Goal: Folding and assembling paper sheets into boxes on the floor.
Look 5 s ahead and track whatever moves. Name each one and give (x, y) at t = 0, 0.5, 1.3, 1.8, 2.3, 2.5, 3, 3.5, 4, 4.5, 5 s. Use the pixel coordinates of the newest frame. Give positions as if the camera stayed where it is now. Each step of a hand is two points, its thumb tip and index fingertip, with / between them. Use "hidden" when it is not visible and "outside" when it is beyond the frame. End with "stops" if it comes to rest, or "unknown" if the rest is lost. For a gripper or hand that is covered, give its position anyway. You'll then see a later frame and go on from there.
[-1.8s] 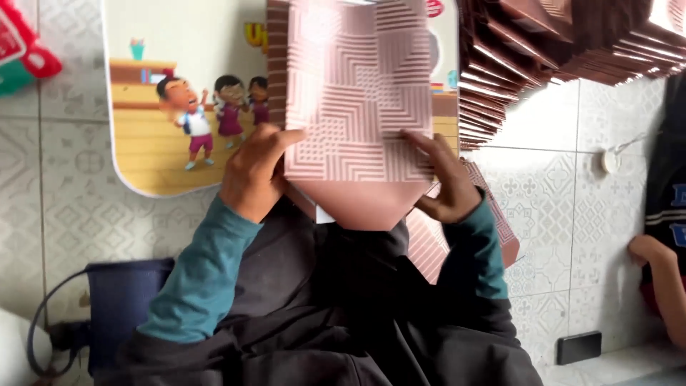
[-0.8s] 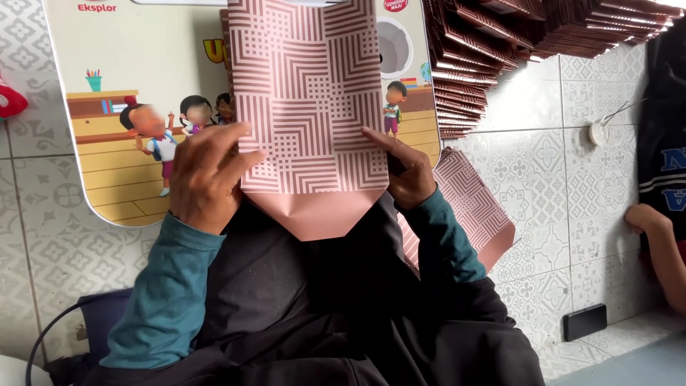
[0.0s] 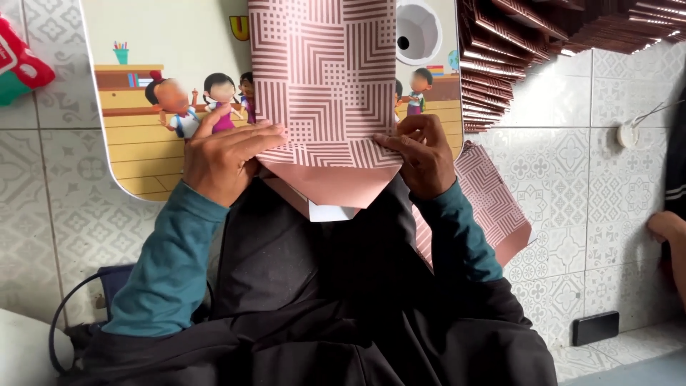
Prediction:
pink patterned paper bag: (325, 88) (325, 79) (313, 67) (311, 71) (322, 74) (324, 72) (331, 73) (324, 76) (324, 84) (323, 89) (325, 79)
left hand: (265, 138)/(283, 141) (278, 138)/(273, 136) (306, 155)/(290, 118) (311, 160)/(287, 115) (307, 162)/(305, 124) (307, 161)/(305, 122) (294, 125)/(307, 104) (279, 120)/(285, 96) (290, 160)/(297, 130) (302, 169)/(293, 136) (307, 183)/(304, 130)
right hand: (390, 142)/(376, 137) (384, 140)/(386, 140) (350, 151)/(354, 120) (342, 164)/(350, 119) (317, 169)/(320, 129) (315, 169)/(315, 127) (379, 142)/(370, 113) (373, 124)/(379, 110) (384, 141)/(364, 131) (288, 170)/(289, 128) (376, 134)/(390, 105)

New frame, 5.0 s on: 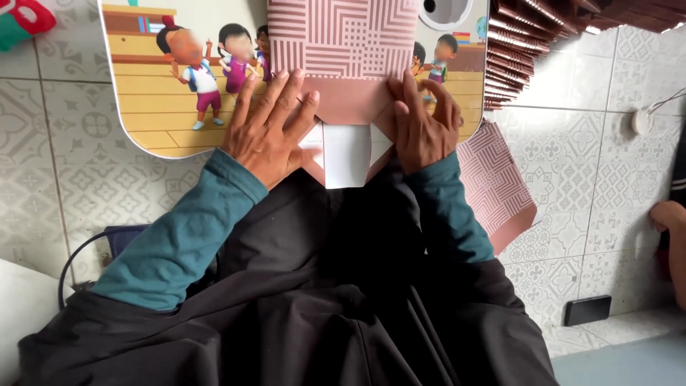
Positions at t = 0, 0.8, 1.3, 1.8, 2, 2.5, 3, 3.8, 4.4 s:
pink patterned paper bag: (343, 43) (350, 38) (347, 40) (348, 54) (347, 57) (340, 53) (339, 38) (335, 23) (342, 25)
left hand: (319, 151)/(319, 95) (305, 135)/(324, 126) (317, 119)/(321, 101) (315, 113)/(330, 110) (320, 115)/(321, 115) (313, 120)/(327, 115) (335, 119)/(344, 98) (339, 109)/(360, 78) (378, 139)/(373, 78)
right hand: (391, 104)/(406, 73) (377, 161)/(385, 125) (374, 125)/(386, 117) (297, 157)/(289, 140) (296, 146)/(287, 135) (345, 141)/(341, 138) (337, 162)/(343, 131) (354, 111)/(371, 78) (406, 116)/(419, 93)

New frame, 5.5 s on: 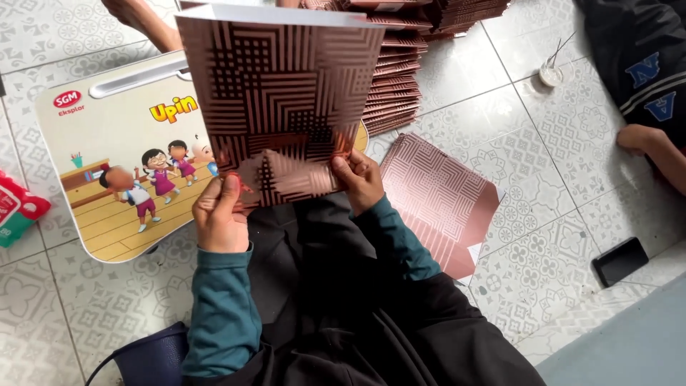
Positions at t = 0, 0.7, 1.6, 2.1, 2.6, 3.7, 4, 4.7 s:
pink patterned paper bag: (281, 107) (399, 40) (384, 14) (387, 13) (389, 26) stops
pink patterned paper bag: (434, 204) (434, 204) (434, 204) (434, 204) (434, 204) (434, 204) (433, 187) (429, 194)
left hand: (228, 182)/(233, 183) (356, 112)/(332, 70) (375, 77)/(365, 45) (378, 80)/(370, 52) (412, 125)/(412, 85) (382, 185)/(378, 167) (375, 191)/(371, 180) (376, 194)/(369, 180)
right hand: (335, 158)/(332, 153) (440, 89)/(442, 72) (430, 31)/(436, 27) (431, 48)/(429, 46) (473, 95)/(478, 89) (459, 223)/(481, 217) (461, 223)/(482, 213) (471, 222)/(476, 221)

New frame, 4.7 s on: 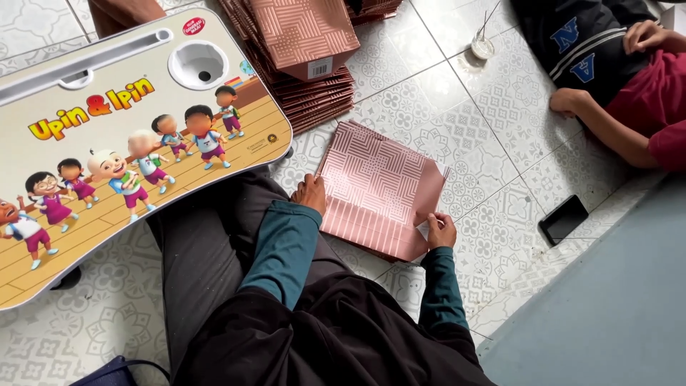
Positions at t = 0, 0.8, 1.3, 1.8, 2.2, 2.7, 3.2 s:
left hand: (325, 199)/(316, 185) (327, 192)/(322, 171) (327, 188)/(320, 175) (325, 187)/(321, 179) (337, 187)/(327, 179) (344, 186)/(335, 176) (337, 179)/(338, 172)
right hand: (429, 211)/(434, 209) (439, 212)/(436, 212) (439, 213)/(437, 212) (439, 211)/(438, 211) (442, 208)/(439, 209) (444, 202)/(445, 214) (464, 192)/(462, 201)

